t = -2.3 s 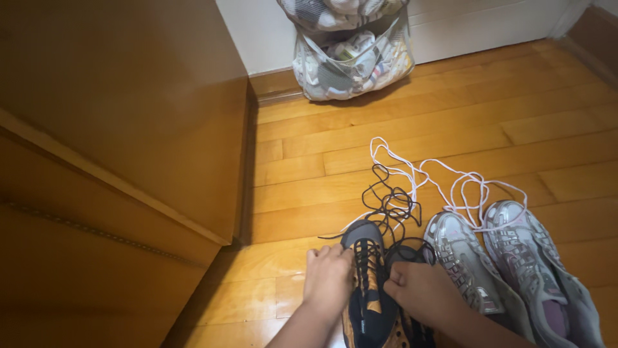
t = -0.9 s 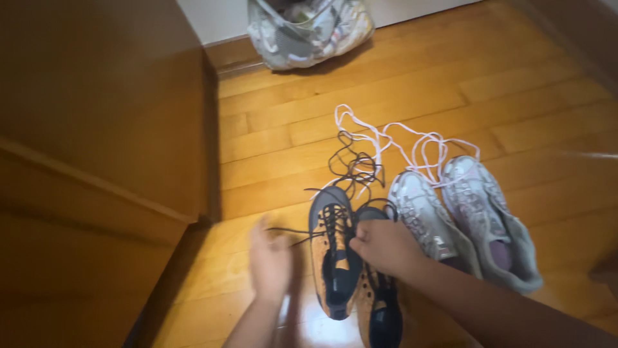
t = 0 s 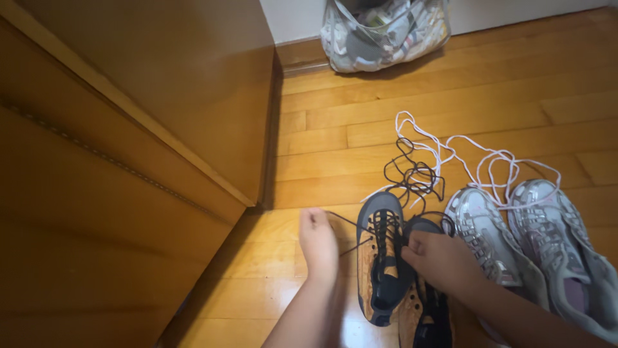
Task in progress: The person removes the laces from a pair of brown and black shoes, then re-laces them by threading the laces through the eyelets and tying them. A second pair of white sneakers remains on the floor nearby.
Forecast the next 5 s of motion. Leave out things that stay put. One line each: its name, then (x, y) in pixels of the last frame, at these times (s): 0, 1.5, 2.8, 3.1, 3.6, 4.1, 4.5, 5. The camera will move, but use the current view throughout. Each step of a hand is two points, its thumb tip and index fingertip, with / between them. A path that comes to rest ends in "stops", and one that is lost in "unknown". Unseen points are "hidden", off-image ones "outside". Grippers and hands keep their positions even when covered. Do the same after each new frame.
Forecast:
black shoelace: (361, 234) (366, 227) (365, 233) (369, 234) (370, 233) (374, 228) (375, 226) (366, 208)
left hand: (323, 210)/(328, 215) (350, 211)/(357, 216) (380, 256)/(378, 250) (391, 263)/(383, 250) (390, 253)/(384, 247) (387, 236)/(387, 240) (358, 215)/(365, 221) (351, 210)/(345, 178)
right hand: (403, 253)/(419, 255) (390, 248)/(395, 243) (388, 239)/(393, 236) (389, 238)/(400, 246) (393, 229)/(380, 233) (394, 244)/(399, 236) (401, 253)/(411, 252) (401, 251)/(415, 245)

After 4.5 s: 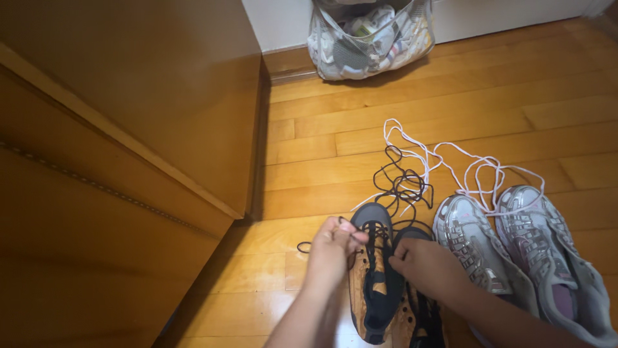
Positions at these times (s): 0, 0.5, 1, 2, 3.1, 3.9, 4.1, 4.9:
black shoelace: (365, 237) (354, 220) (375, 219) (381, 224) (372, 237) (369, 234) (367, 235) (365, 254)
left hand: (347, 225)/(355, 231) (338, 223)/(332, 188) (356, 218)/(369, 199) (395, 266)/(380, 254) (369, 266)/(360, 259) (348, 257)/(344, 258) (347, 258)/(342, 259) (350, 266)/(346, 266)
right hand: (392, 264)/(402, 261) (392, 262)/(406, 255) (382, 248)/(387, 241) (398, 203)/(384, 216) (383, 232)/(390, 230) (363, 264)/(365, 255) (366, 263)/(365, 259) (367, 265)/(369, 265)

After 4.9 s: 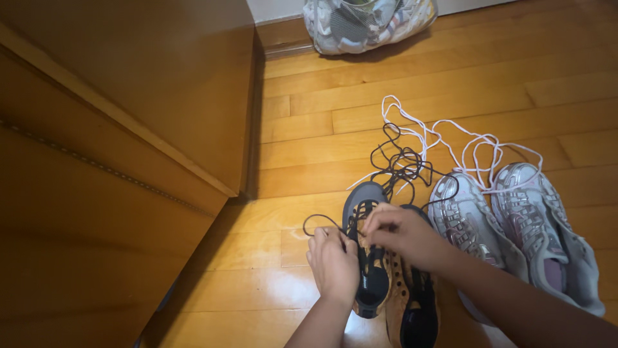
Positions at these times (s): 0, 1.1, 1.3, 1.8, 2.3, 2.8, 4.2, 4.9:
black shoelace: (365, 228) (375, 221) (386, 202) (436, 199) (370, 208) (368, 208) (374, 211) (382, 213)
left hand: (350, 241)/(345, 241) (350, 239)/(346, 236) (347, 237)/(344, 236) (346, 236)/(344, 236) (348, 236)/(346, 233) (350, 237)/(347, 234) (362, 219)/(365, 217) (369, 230)/(360, 220)
right hand: (367, 239)/(369, 239) (405, 233)/(396, 237) (442, 213)/(439, 218) (517, 138)/(496, 124) (363, 236)/(360, 224) (364, 236)/(360, 225) (384, 216)/(384, 216) (392, 226)/(399, 221)

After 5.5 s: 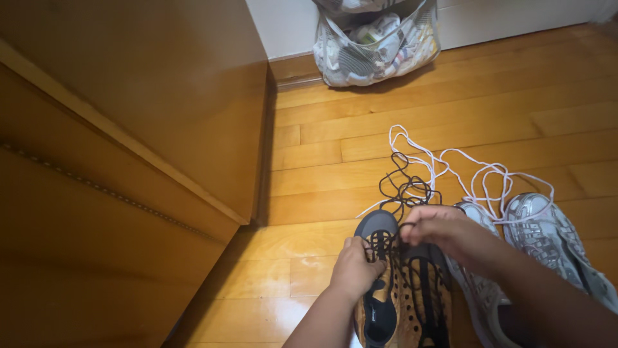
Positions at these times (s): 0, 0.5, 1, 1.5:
left hand: (382, 265)/(366, 250) (382, 259)/(383, 246) (379, 268)/(379, 265) (382, 282)/(386, 286)
right hand: (406, 225)/(395, 233) (416, 216)/(403, 226) (422, 211)/(418, 222) (419, 216)/(419, 226)

